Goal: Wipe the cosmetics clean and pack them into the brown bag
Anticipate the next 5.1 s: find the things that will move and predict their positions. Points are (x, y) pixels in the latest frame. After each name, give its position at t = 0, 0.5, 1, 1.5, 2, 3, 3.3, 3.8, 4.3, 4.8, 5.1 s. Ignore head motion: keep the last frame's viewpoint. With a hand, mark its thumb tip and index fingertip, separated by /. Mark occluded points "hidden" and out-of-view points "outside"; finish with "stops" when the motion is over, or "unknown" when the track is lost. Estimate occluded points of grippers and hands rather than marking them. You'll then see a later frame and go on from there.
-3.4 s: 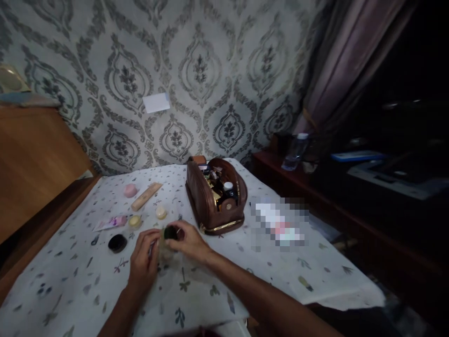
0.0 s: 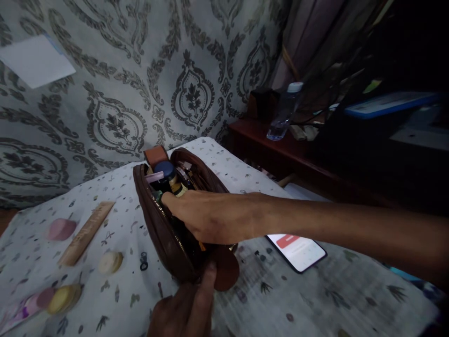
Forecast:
round black jar: outside outside outside outside (74, 331) (141, 302) (143, 302) (145, 282) (133, 282) (128, 283) (128, 281)
white wipe: hidden hidden hidden hidden hidden outside outside (102, 336) (92, 336) (88, 331) outside
left hand: (213, 305)/(222, 277) (190, 318)/(195, 284) outside/(154, 321) outside (22, 334)/(35, 324) outside outside/(113, 326) outside/(117, 315) outside/(106, 315) (109, 330)/(107, 324) (103, 336)/(107, 332)
right hand: (195, 224)/(176, 226) (239, 255)/(235, 297) outside outside outside outside outside outside/(120, 316) outside/(112, 313) outside/(109, 320) outside/(116, 318)

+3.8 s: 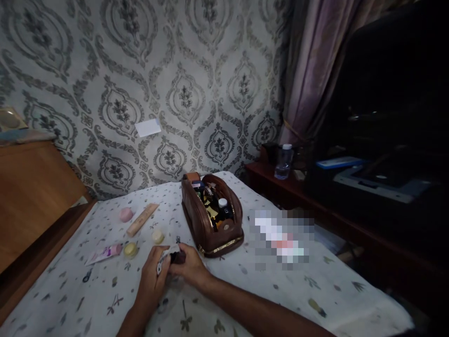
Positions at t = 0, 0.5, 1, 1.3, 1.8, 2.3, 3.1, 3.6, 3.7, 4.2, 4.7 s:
round black jar: (178, 256) (172, 252) (168, 252) (168, 252) (170, 250) (170, 254) (177, 254) (179, 252) (178, 251) (172, 248) (166, 258)
white wipe: (167, 256) (163, 252) (158, 254) (157, 261) (158, 264) (159, 258) (167, 254) (175, 257) (171, 253) (160, 257) (156, 271)
left hand: (170, 253)/(172, 252) (162, 252)/(167, 249) (169, 255)/(165, 257) (167, 256)/(164, 261) (166, 255)/(165, 264) (168, 258)/(164, 258) (166, 256)/(170, 247) (168, 261)/(175, 246) (164, 258)/(170, 241) (167, 256)/(167, 259) (172, 266)/(172, 261)
right hand: (162, 270)/(171, 256) (164, 269)/(169, 250) (163, 270)/(169, 252) (164, 269)/(172, 252) (167, 266)/(171, 245) (167, 269)/(166, 244) (165, 268)/(167, 250) (167, 268)/(167, 247) (167, 265)/(168, 245) (167, 263)/(171, 244) (167, 270)/(164, 249)

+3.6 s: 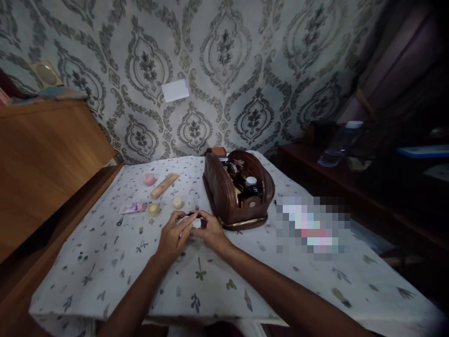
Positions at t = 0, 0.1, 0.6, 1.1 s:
round black jar: (197, 220) (197, 219) (191, 215) (186, 222)
white wipe: (196, 223) (192, 219) (182, 221) (178, 231)
left hand: (189, 225)/(196, 214) (186, 222)/(192, 208) (189, 221)/(188, 223) (193, 230)/(192, 226)

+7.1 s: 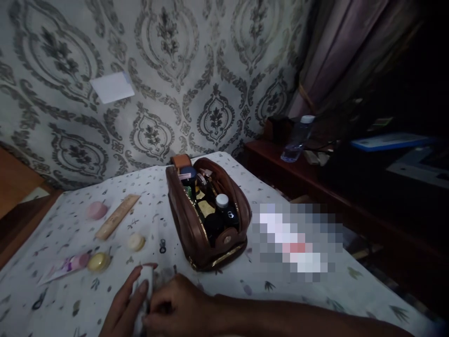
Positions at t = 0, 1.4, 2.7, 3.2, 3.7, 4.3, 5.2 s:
small cream-yellow jar: (136, 242) hidden (142, 266) (144, 273) (143, 269) (143, 273) (146, 274)
white wipe: hidden hidden (131, 281) (133, 288) (131, 286) (132, 289) (135, 290)
right hand: (144, 324)/(160, 324) (146, 273)/(146, 269) (135, 281)/(141, 254) (141, 287)/(140, 261) (138, 283)/(141, 260) (142, 283)/(139, 262) (148, 281)/(143, 264)

